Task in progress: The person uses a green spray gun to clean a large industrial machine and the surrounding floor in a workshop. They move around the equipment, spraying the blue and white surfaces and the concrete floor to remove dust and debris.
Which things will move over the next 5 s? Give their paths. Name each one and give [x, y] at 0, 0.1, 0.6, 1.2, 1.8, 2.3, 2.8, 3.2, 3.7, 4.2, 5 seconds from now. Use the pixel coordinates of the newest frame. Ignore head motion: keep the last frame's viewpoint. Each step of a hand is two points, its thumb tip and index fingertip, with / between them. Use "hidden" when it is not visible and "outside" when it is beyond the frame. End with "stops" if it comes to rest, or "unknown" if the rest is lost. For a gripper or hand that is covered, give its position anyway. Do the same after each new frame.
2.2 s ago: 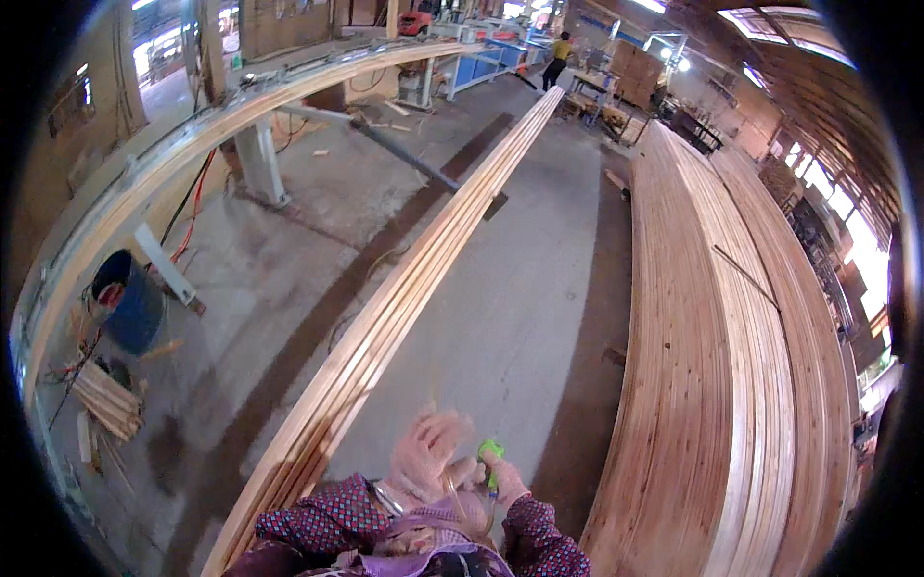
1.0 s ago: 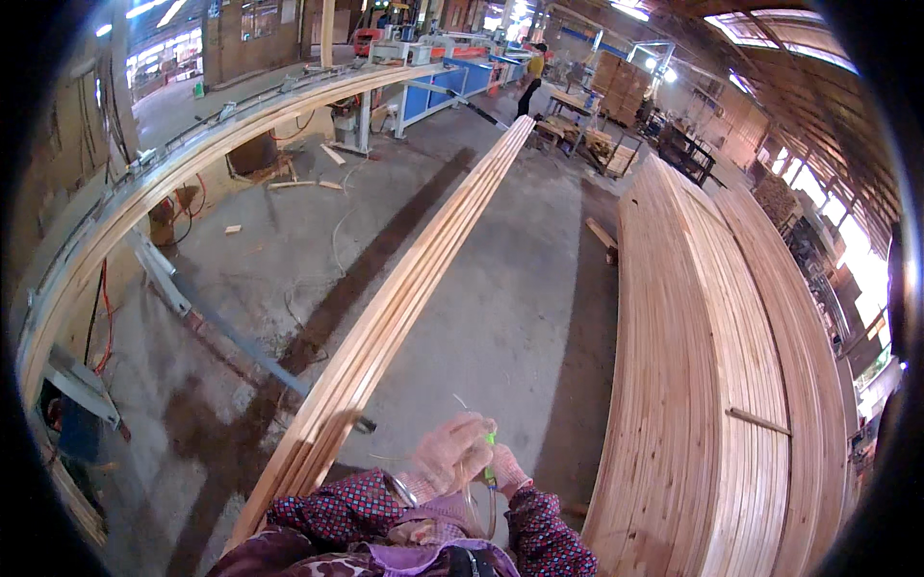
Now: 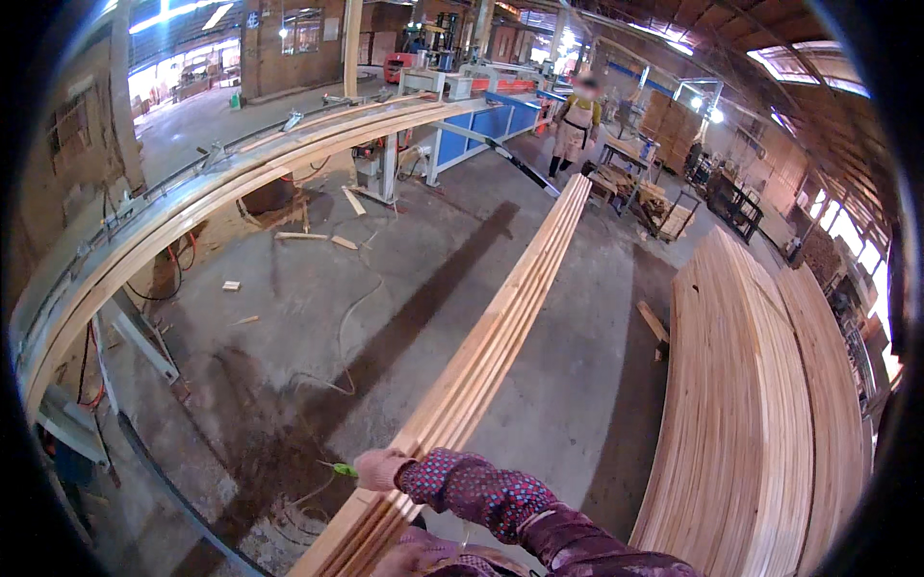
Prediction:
green air spray gun: [344, 470] [328, 445] [342, 390] [529, 300] [617, 297] [621, 326] [633, 268] [637, 253] [629, 241] [619, 212] [596, 191]
long clear air hose: [310, 493] [307, 480] [298, 425] [428, 313] [617, 339] [614, 319] [623, 273] [627, 247] [622, 228] [617, 209] [599, 186]
left hand: [424, 542]/[417, 527] [435, 531]/[430, 516] [454, 466]/[453, 456] [541, 421]/[535, 417] [580, 337]/[580, 340] [591, 289]/[590, 293] [603, 253]/[603, 257] [613, 228]/[614, 231] [614, 206]/[612, 207] [608, 195]/[606, 193] [587, 173]/[585, 174]
right hand: [362, 479]/[373, 473] [348, 455]/[357, 449] [352, 402]/[366, 397] [537, 309]/[533, 305] [616, 302]/[618, 313] [615, 331]/[615, 332] [631, 268]/[629, 272] [635, 251]/[634, 255] [628, 244]/[625, 242] [619, 210]/[616, 216] [597, 190]/[597, 193]

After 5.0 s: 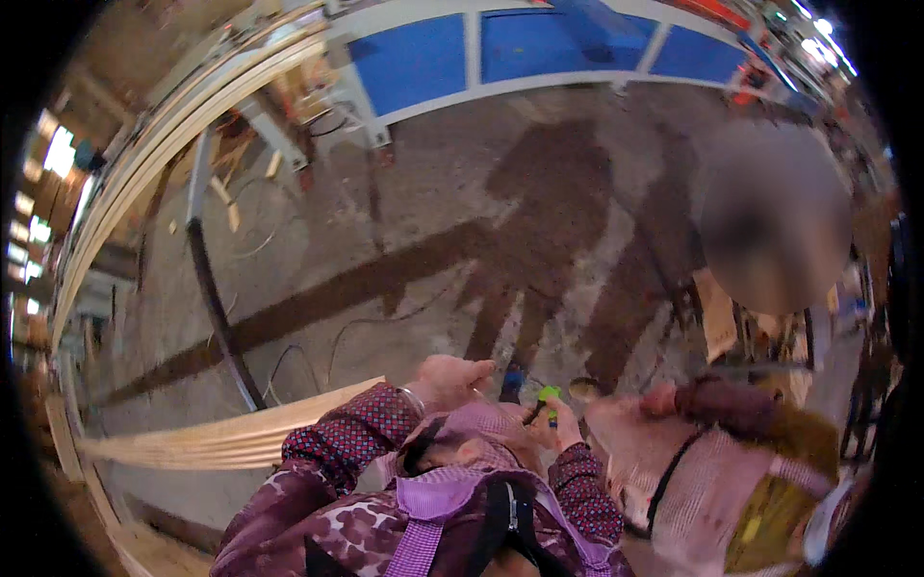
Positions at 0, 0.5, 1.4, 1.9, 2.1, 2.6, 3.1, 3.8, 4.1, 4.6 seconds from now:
green air spray gun: [549, 397] [560, 310] [343, 90] [371, 37] [417, 40] [618, 66] [671, 57] [742, 147] [762, 170] [767, 151]
long clear air hose: [517, 420] [545, 370] [383, 187] [401, 124] [428, 138] [565, 141] [635, 125] [706, 148] [726, 156] [744, 144]
left hand: [481, 383]/[484, 373] [492, 344]/[490, 328] [352, 239]/[352, 232] [382, 182]/[383, 184] [396, 190]/[397, 185] [507, 169]/[506, 169] [581, 152]/[578, 156] [666, 125]/[663, 130] [698, 131]/[693, 134] [720, 119]/[715, 122]
right hand: [552, 398]/[544, 404] [559, 310]/[557, 317] [344, 106]/[348, 108] [369, 52]/[374, 54] [410, 51]/[423, 54] [604, 64]/[616, 74] [666, 58]/[674, 67] [734, 140]/[732, 146] [755, 163]/[752, 166] [762, 147]/[760, 148]

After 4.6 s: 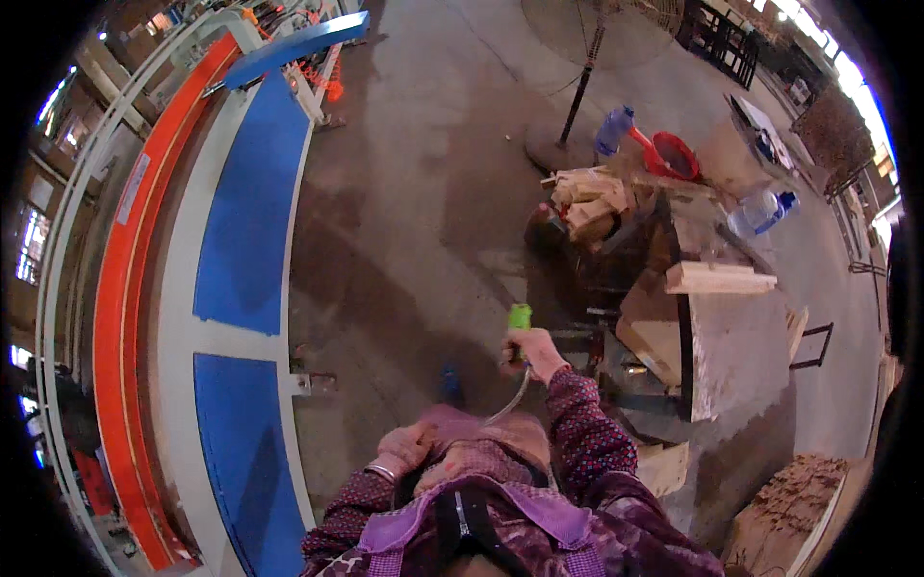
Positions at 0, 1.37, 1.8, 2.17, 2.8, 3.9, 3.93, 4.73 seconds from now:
green air spray gun: [520, 320] [448, 88] [400, 15] outside [518, 87] [409, 5] [409, 2] outside
long clear air hose: [502, 411] [468, 125] [431, 54] [419, 28] [457, 89] [410, 4] [410, 3] outside
left hand: [437, 434]/[434, 426] [440, 151]/[444, 152] [434, 80]/[436, 91] [416, 76]/[415, 80] [413, 82]/[403, 86] [383, 2]/[380, 5] [383, 0]/[380, 3] outside
right hand: [510, 333]/[509, 341] [448, 90]/[447, 96] [400, 21]/[403, 26] outside [515, 83]/[515, 87] [408, 5]/[409, 7] [408, 4]/[410, 5] outside

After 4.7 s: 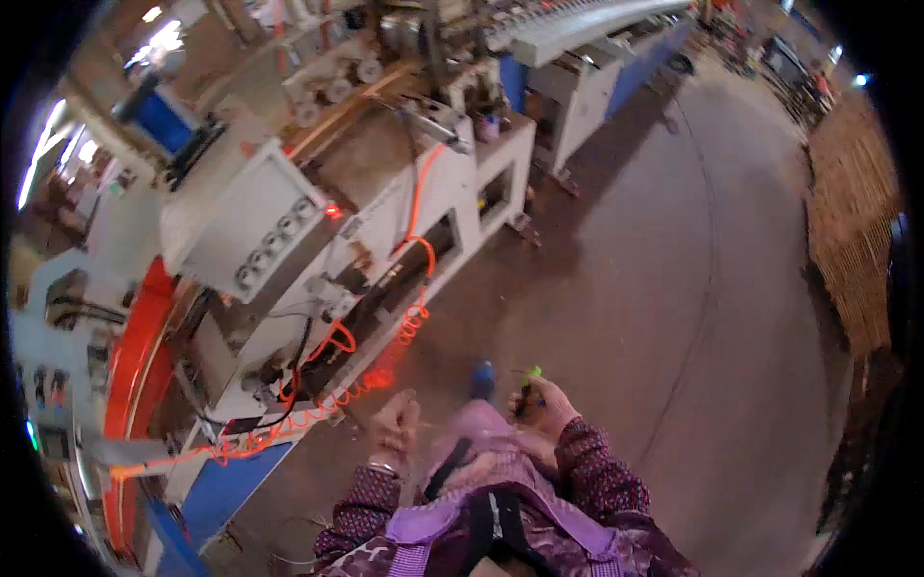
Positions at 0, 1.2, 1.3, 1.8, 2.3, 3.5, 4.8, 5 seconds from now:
green air spray gun: [533, 378] [670, 372] [666, 346] [651, 316] [666, 314] [481, 91] [413, 121] [431, 101]
long clear air hose: [469, 440] [637, 392] [639, 382] [630, 353] [606, 336] [581, 203] [568, 174] [567, 180]
left hand: [414, 405]/[410, 393] [639, 370]/[641, 359] [636, 364]/[635, 352] [623, 341]/[614, 324] [567, 338]/[553, 338] [575, 295]/[560, 295] [598, 258]/[595, 263] [585, 268]/[578, 268]
right hand: [535, 381]/[525, 389] [667, 374]/[663, 377] [661, 349]/[658, 353] [646, 319]/[644, 325] [654, 314]/[652, 321] [488, 112]/[494, 119] [437, 124]/[442, 127] [453, 109]/[460, 112]

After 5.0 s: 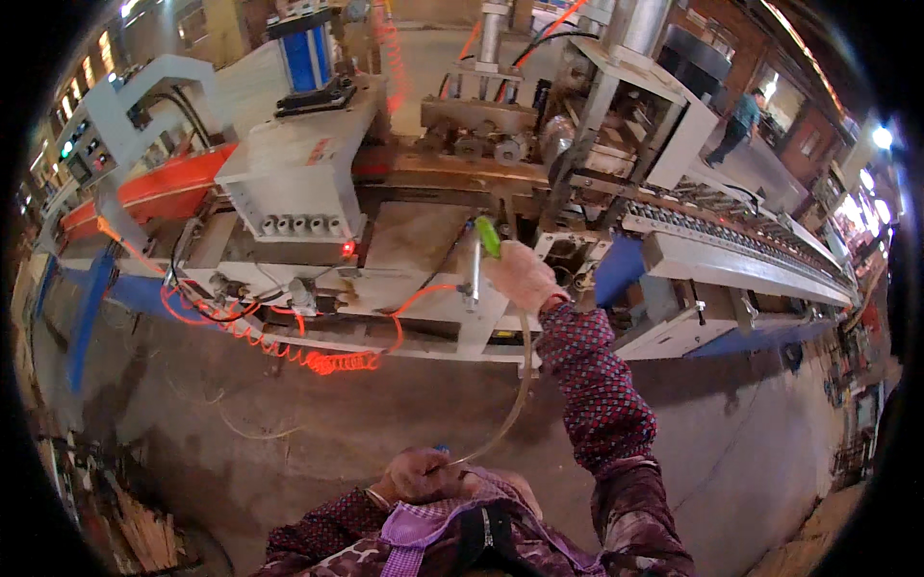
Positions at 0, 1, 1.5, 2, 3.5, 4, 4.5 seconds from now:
green air spray gun: [488, 238] [704, 236] [658, 307] [664, 281] [571, 372] [538, 286] [619, 211]
long clear air hose: [517, 408] [652, 390] [637, 411] [626, 389] [542, 444] [517, 415] [556, 378]
left hand: [456, 474]/[456, 468] [578, 447]/[578, 439] [573, 467]/[566, 457] [570, 441]/[560, 434] [490, 496]/[487, 492] [447, 468]/[442, 464] [482, 436]/[481, 427]
right hand: [494, 263]/[506, 268] [698, 258]/[693, 275] [649, 324]/[650, 335] [652, 292]/[650, 299] [566, 385]/[566, 391] [527, 307]/[534, 314] [607, 233]/[608, 244]

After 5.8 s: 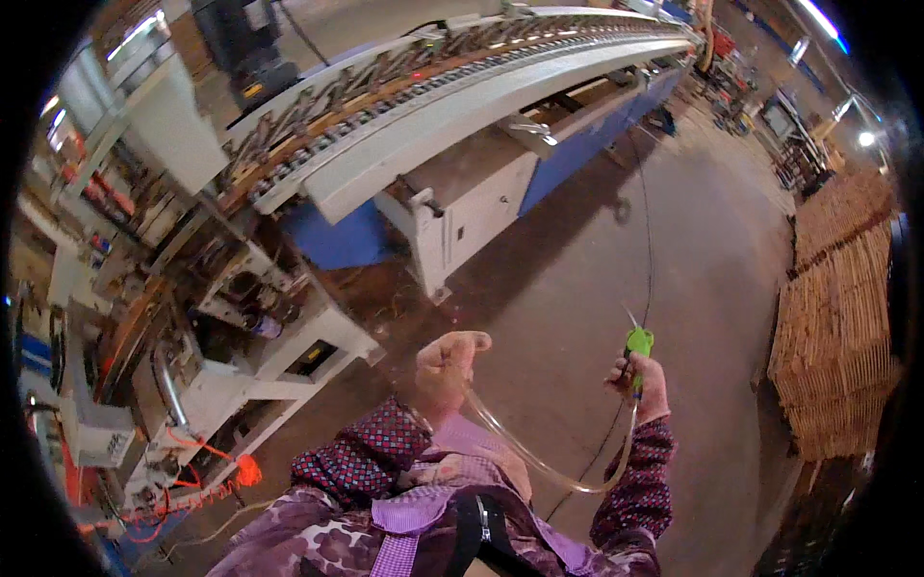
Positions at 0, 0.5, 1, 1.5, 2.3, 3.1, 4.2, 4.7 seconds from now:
green air spray gun: [638, 345] [643, 303] [613, 197] [573, 142] [550, 151] [554, 142] [557, 258] [525, 291]
long clear air hose: [556, 477] [580, 334] [571, 258] [545, 214] [526, 217] [528, 214] [567, 320] [551, 373]
left hand: [465, 343]/[475, 349] [506, 279]/[507, 285] [475, 280]/[477, 282] [460, 274]/[461, 276] [456, 271]/[454, 277] [455, 277]/[454, 278] [531, 369]/[530, 378] [520, 430]/[519, 434]
right hand: [634, 352]/[624, 353] [639, 302]/[634, 305] [608, 199]/[605, 203] [566, 149]/[567, 156] [543, 162]/[542, 166] [550, 148]/[552, 158] [552, 260]/[549, 265] [518, 297]/[519, 303]

